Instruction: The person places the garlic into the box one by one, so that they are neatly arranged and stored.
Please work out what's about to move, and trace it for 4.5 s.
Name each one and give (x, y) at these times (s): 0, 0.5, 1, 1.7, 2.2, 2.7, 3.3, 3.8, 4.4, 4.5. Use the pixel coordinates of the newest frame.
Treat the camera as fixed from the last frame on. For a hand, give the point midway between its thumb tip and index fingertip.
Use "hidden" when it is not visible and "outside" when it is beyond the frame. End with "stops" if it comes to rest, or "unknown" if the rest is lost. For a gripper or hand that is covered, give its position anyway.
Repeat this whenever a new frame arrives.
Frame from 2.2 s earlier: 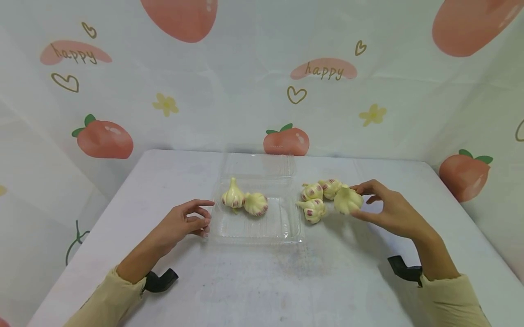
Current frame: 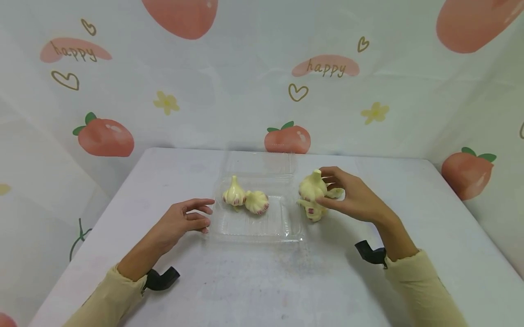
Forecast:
garlic bulb: (313, 187) (295, 187) (283, 195) (279, 203) (278, 200) (276, 196) stops
right hand: (315, 188) (295, 189) (284, 196) (278, 205) (278, 199) (276, 195) (279, 192) (286, 190) (329, 191) (334, 190)

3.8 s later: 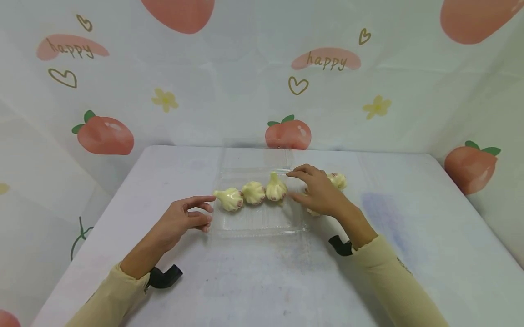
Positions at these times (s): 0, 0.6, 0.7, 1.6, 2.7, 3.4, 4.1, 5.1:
garlic bulb: (337, 182) (337, 182) (336, 184) (344, 190) (358, 201) (356, 201) (356, 192) (350, 182)
right hand: (286, 186) (330, 187) (335, 186) (345, 187) (353, 201) (359, 203) (360, 194) (356, 185)

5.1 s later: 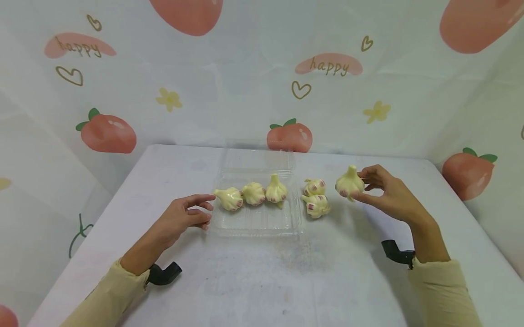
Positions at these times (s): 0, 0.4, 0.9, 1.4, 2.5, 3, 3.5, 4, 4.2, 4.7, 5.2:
garlic bulb: (350, 184) (328, 185) (292, 188) (271, 195) (230, 212) (227, 215) stops
right hand: (355, 187) (331, 186) (291, 189) (270, 198) (229, 213) (226, 215) (227, 218) (231, 219) (235, 218) (279, 203) (316, 198)

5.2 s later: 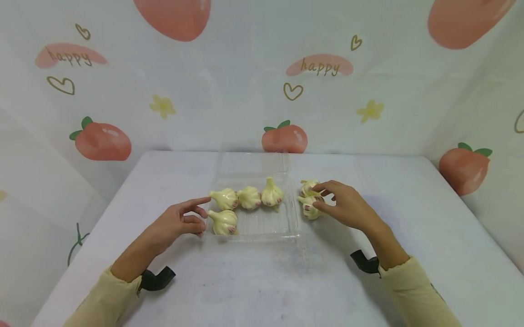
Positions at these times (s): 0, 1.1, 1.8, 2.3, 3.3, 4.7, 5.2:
garlic bulb: (310, 208) (313, 212) (315, 217) (317, 216) (316, 214) (308, 214) (309, 210)
right hand: (311, 199) (314, 206) (316, 216) (317, 218) (320, 218) (311, 218) (313, 214)

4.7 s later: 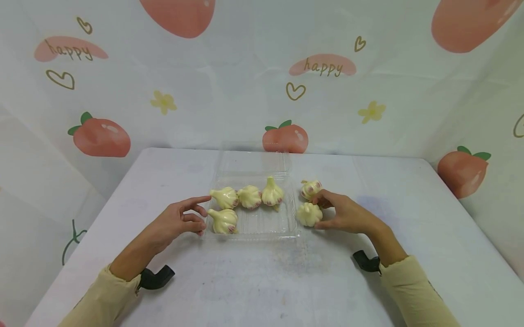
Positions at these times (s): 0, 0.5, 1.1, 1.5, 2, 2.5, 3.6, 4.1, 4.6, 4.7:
garlic bulb: (309, 214) (310, 211) (311, 208) (311, 207) (313, 205) (317, 202) (332, 190) (335, 186) stops
right hand: (312, 218) (313, 214) (315, 212) (316, 212) (319, 210) (323, 207) (337, 195) (340, 191) stops

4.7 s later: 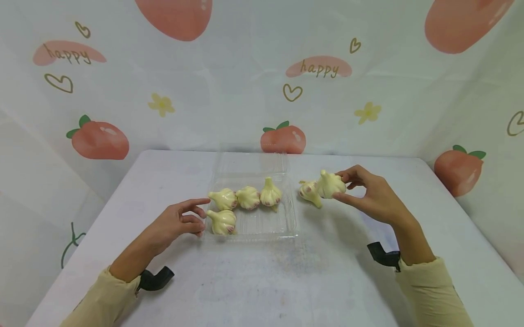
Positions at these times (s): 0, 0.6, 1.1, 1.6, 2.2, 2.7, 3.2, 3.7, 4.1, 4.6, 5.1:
garlic bulb: (332, 185) (322, 183) (306, 185) (292, 185) (274, 185) (266, 190) (262, 193) (255, 200) (253, 204) (250, 213) (249, 218)
right hand: (337, 191) (328, 189) (311, 186) (293, 186) (276, 188) (267, 191) (263, 195) (258, 203) (256, 208) (251, 216) (250, 223)

